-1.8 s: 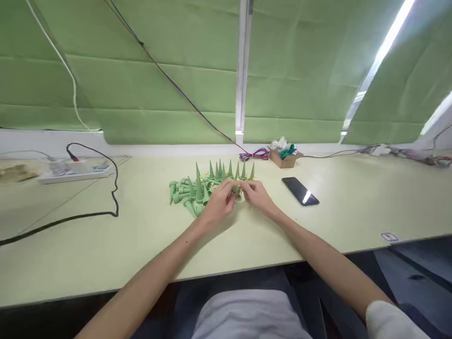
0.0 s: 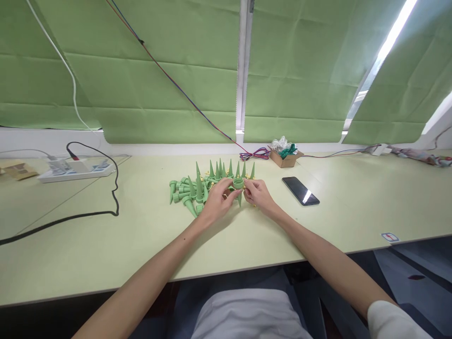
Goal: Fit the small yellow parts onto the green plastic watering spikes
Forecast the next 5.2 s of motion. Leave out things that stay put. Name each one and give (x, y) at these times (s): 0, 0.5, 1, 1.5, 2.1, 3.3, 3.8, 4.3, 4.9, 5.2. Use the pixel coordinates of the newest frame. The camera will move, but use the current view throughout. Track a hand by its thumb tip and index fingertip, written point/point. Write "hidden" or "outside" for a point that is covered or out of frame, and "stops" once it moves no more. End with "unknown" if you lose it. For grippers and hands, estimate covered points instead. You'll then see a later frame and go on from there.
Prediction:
green plastic watering spike: (239, 190) (240, 179) (239, 180) (236, 183) (235, 189) (236, 182) (239, 183) (242, 190) (244, 191) (245, 192)
left hand: (241, 190)/(236, 191) (236, 184)/(236, 180) (232, 179)/(232, 198) (230, 178)/(232, 192) (235, 179)/(237, 194) (243, 190)/(237, 193) (243, 192)/(241, 190) (240, 195)/(246, 189) (239, 194)/(246, 187) (241, 195)/(245, 192)

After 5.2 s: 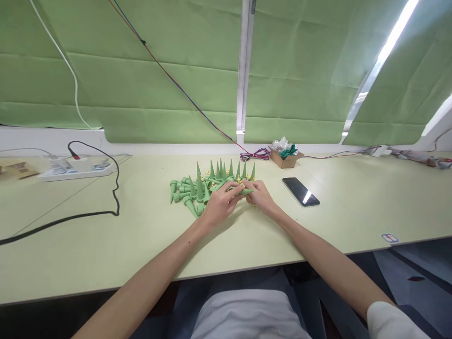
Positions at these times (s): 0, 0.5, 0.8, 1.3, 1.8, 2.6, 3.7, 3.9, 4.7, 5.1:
green plastic watering spike: (246, 192) (244, 192) (243, 190) (240, 187) (239, 186) (235, 186) (242, 194) (242, 194) (241, 188) (238, 186)
left hand: (241, 195)/(246, 192) (243, 198)/(245, 193) (244, 197)/(244, 196) (247, 196)/(242, 200) (247, 197)/(238, 201) (244, 194)/(237, 201) (241, 199)/(244, 199) (242, 199)/(242, 201) stops

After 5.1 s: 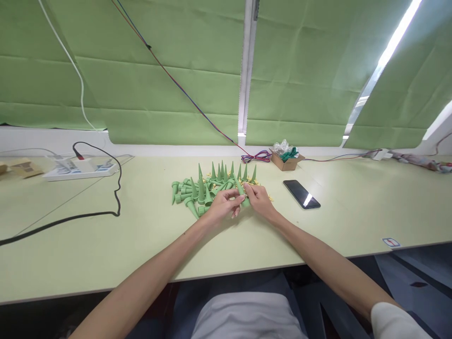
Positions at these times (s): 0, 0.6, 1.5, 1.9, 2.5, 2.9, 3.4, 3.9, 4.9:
left hand: (248, 197)/(241, 202) (244, 190)/(243, 196) (243, 190)/(237, 199) (237, 183)/(241, 190) (240, 186)/(236, 199) (238, 187)/(236, 199) (239, 186)/(239, 198) (234, 181)/(234, 196) (237, 183)/(229, 198)
right hand: (245, 184)/(253, 197) (246, 182)/(251, 196) (242, 187)/(250, 197) (236, 193)/(248, 200) (232, 198)/(247, 205) stops

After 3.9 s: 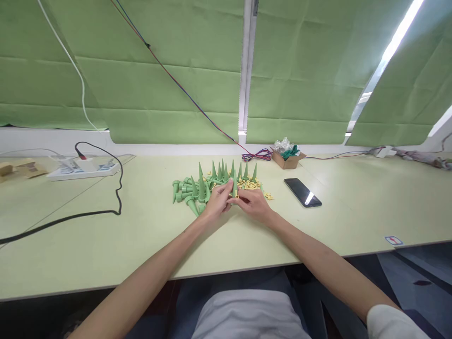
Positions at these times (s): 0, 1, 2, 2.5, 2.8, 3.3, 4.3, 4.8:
green plastic watering spike: (234, 185) (236, 186) hidden hidden hidden (234, 195) (230, 213) (230, 213)
small yellow valve part: (237, 196) (237, 197) (239, 196) (240, 196) hidden hidden (235, 211) (235, 211)
left hand: (234, 180)/(234, 195) (237, 182)/(229, 196) (242, 187)/(237, 196) (241, 186)/(237, 195) (239, 180)/(234, 191) (241, 199)/(238, 188) (232, 191)/(234, 192) (233, 191)/(234, 192)
right hand: (230, 199)/(245, 205) (230, 199)/(246, 205) (232, 198)/(245, 205) (232, 197)/(243, 205) (237, 189)/(248, 200) (249, 177)/(253, 188) (252, 187)/(247, 186) (251, 189)/(246, 184)

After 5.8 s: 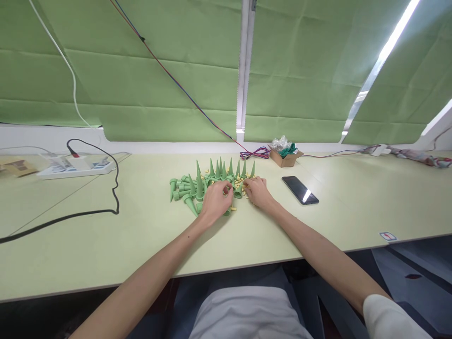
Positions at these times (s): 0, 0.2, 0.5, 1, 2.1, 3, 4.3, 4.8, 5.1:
small yellow valve part: hidden hidden hidden (246, 185) (237, 182) (238, 181) (236, 185) stops
right hand: (246, 188)/(244, 187) (245, 189)/(243, 188) (246, 187)/(244, 188) (247, 185)/(245, 189) (239, 182)/(236, 184) (240, 181)/(238, 181) (236, 185)/(234, 186) stops

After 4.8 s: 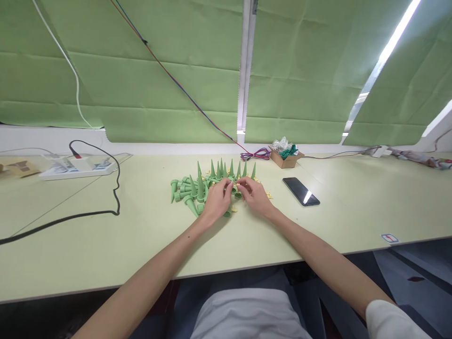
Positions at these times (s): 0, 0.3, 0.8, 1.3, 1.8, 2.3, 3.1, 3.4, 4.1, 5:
left hand: (234, 183)/(233, 191) (232, 182)/(231, 190) (232, 181)/(230, 190) (234, 199)/(233, 202) (234, 204)/(234, 210) (233, 194)/(235, 200) (228, 182)/(229, 186) (229, 182)/(230, 187) (235, 193)/(236, 184) (235, 199)/(237, 192)
right hand: (238, 185)/(236, 187) (239, 185)/(237, 187) (239, 184)/(237, 187) (241, 183)/(239, 185) (240, 183)/(238, 185) (241, 183)/(239, 185) (238, 185)/(237, 190) (236, 188)/(235, 193) (238, 185)/(236, 188) (237, 184)/(243, 198)

